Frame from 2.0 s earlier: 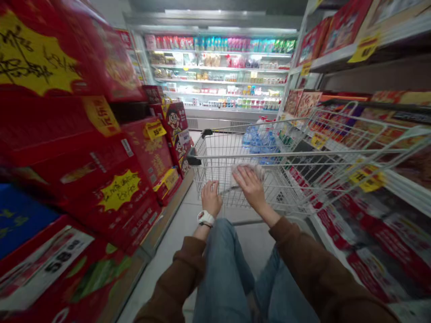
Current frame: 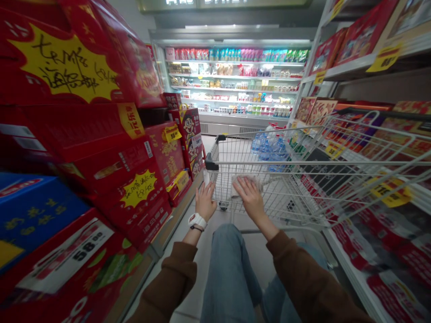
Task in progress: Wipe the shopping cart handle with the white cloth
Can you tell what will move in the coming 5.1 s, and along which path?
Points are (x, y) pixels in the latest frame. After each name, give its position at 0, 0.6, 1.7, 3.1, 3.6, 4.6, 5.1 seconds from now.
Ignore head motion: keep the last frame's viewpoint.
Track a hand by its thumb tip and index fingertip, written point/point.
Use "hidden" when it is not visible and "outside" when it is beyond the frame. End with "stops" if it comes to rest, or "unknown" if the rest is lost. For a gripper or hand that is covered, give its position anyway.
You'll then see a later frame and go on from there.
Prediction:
white cloth: (246, 186) (243, 192) (232, 187) (254, 199) (223, 190) (227, 182) (230, 184)
left hand: (212, 201)/(215, 183) (216, 202)/(219, 184) (214, 206)/(219, 185) (241, 199)/(244, 193) (213, 195)/(215, 191) (226, 191)/(225, 176) (226, 191)/(236, 180)
right hand: (246, 193)/(233, 184) (241, 198)/(230, 190) (230, 193)/(220, 183) (262, 209)/(260, 197) (250, 199)/(247, 188) (252, 202)/(248, 189) (252, 202)/(247, 189)

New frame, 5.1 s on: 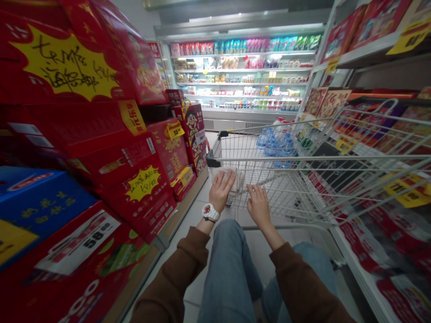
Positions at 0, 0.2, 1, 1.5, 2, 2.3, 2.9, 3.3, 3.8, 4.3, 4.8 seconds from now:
white cloth: (229, 179) (228, 181) (215, 178) (215, 180) (223, 183) (227, 179) (231, 183) (232, 180) (238, 180) (237, 190) (257, 193)
left hand: (225, 187)/(235, 176) (224, 189)/(234, 178) (212, 187)/(223, 175) (208, 191)/(220, 176) (217, 193)/(229, 178) (222, 189)/(234, 174) (227, 190)/(238, 177) (229, 189)/(240, 174) (234, 188)/(245, 174) (232, 195)/(243, 182) (247, 198)/(238, 179)
right hand: (252, 198)/(247, 185) (251, 197)/(247, 184) (251, 198)/(247, 185) (249, 197)/(247, 185) (249, 197)/(247, 185) (250, 199)/(247, 185) (251, 198)/(248, 185) (251, 199)/(247, 184) (251, 200)/(248, 189) (252, 203)/(247, 185) (259, 200)/(261, 191)

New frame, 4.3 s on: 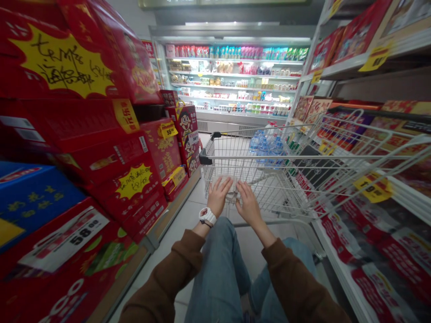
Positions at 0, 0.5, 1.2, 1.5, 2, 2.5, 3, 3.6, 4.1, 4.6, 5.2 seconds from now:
white cloth: (227, 188) (245, 190) (244, 199) (248, 199) (249, 207) (253, 217) (246, 215) (252, 218) (257, 200) (251, 196) (263, 185)
left hand: (222, 192)/(232, 181) (235, 195)/(227, 178) (243, 198)/(240, 191) (244, 200)/(238, 185) (245, 203)/(246, 199) (255, 217)/(254, 213) (249, 205)/(243, 201) (251, 224)/(250, 203) (251, 201)/(250, 190) (251, 192)/(247, 189) (228, 174)/(226, 171)
right hand: (240, 200)/(236, 183) (246, 197)/(249, 188) (252, 201)/(256, 198) (256, 198)/(259, 197) (253, 201)/(251, 196) (263, 197)/(258, 196) (258, 215)/(261, 202) (252, 222)/(255, 207) (261, 203)/(263, 195) (257, 200)/(268, 181) (271, 190)/(258, 178)

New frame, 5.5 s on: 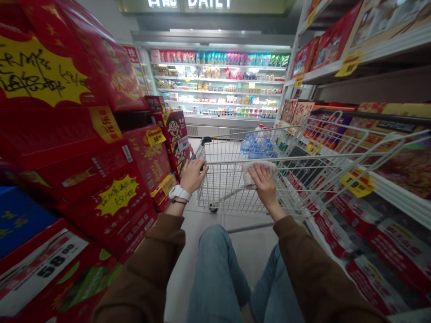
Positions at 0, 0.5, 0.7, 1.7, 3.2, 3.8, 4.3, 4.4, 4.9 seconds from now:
white cloth: (257, 174) (255, 171) (228, 175) (231, 173) (230, 177) (232, 173) (237, 174) stops
metal wire shopping cart: (267, 171) (265, 167) (261, 166) (254, 166) (248, 166) stops
left hand: (207, 166)/(208, 164) (202, 165)/(208, 162) (196, 170)/(203, 162) (213, 169)/(220, 160) (205, 177)/(209, 165) (215, 170)/(220, 161) (226, 169)/(226, 159) stops
right hand: (261, 178)/(249, 168) (257, 179)/(246, 167) (230, 180)/(219, 171) (232, 178)/(222, 170) (231, 181)/(222, 172) (232, 177)/(223, 169) (236, 178)/(227, 170) stops

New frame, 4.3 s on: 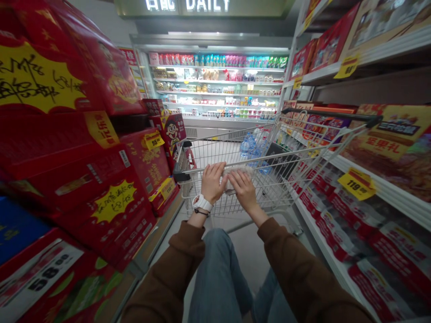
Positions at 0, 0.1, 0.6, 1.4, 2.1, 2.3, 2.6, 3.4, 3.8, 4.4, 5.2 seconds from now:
white cloth: (238, 179) (239, 177) (241, 178) (247, 178) (254, 177) (261, 177) (274, 172) (268, 173) (269, 172) (270, 174) (277, 174)
left hand: (226, 174)/(226, 163) (226, 174)/(226, 163) (225, 176)/(225, 164) (222, 182)/(224, 166) (221, 183)/(223, 168) (230, 181)/(230, 165) (264, 174)/(259, 158) (259, 176)/(253, 160) (255, 178)/(249, 162) (250, 180)/(245, 163) (267, 171)/(261, 157)
right hand: (236, 182)/(227, 175) (236, 183)/(227, 175) (238, 183)/(229, 175) (247, 184)/(237, 174) (255, 182)/(245, 174) (259, 182)/(249, 172) (271, 178)/(262, 169) (264, 179)/(255, 170) (266, 180)/(257, 170) (271, 179)/(261, 169) (277, 178)/(267, 168)

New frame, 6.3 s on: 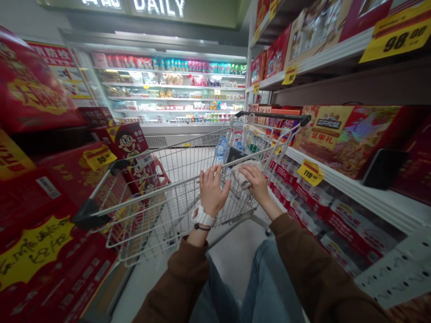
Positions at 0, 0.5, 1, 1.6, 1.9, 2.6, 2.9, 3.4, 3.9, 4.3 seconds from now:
white cloth: (248, 173) (258, 150) (255, 150) (245, 158) (240, 165) (230, 182) (233, 184) (244, 180) (249, 178) (257, 177)
metal wire shopping cart: (205, 178) (204, 178) (207, 178) (207, 180) (209, 181) (212, 183) (213, 182) (212, 180) (212, 178) (212, 176)
left hand: (229, 179)/(223, 166) (229, 181)/(223, 166) (223, 185)/(219, 166) (206, 192)/(202, 169) (201, 193)/(199, 170) (202, 192)/(203, 171) (203, 188)/(203, 169) (219, 178)/(217, 165) stops
right hand: (252, 181)/(239, 170) (262, 153)/(257, 145) (262, 155)/(255, 150) (251, 162)/(242, 157) (247, 172)/(237, 159) (232, 191)/(215, 180) (236, 192)/(219, 180) (246, 188)/(229, 175) (253, 189)/(237, 174) (259, 187)/(245, 173)

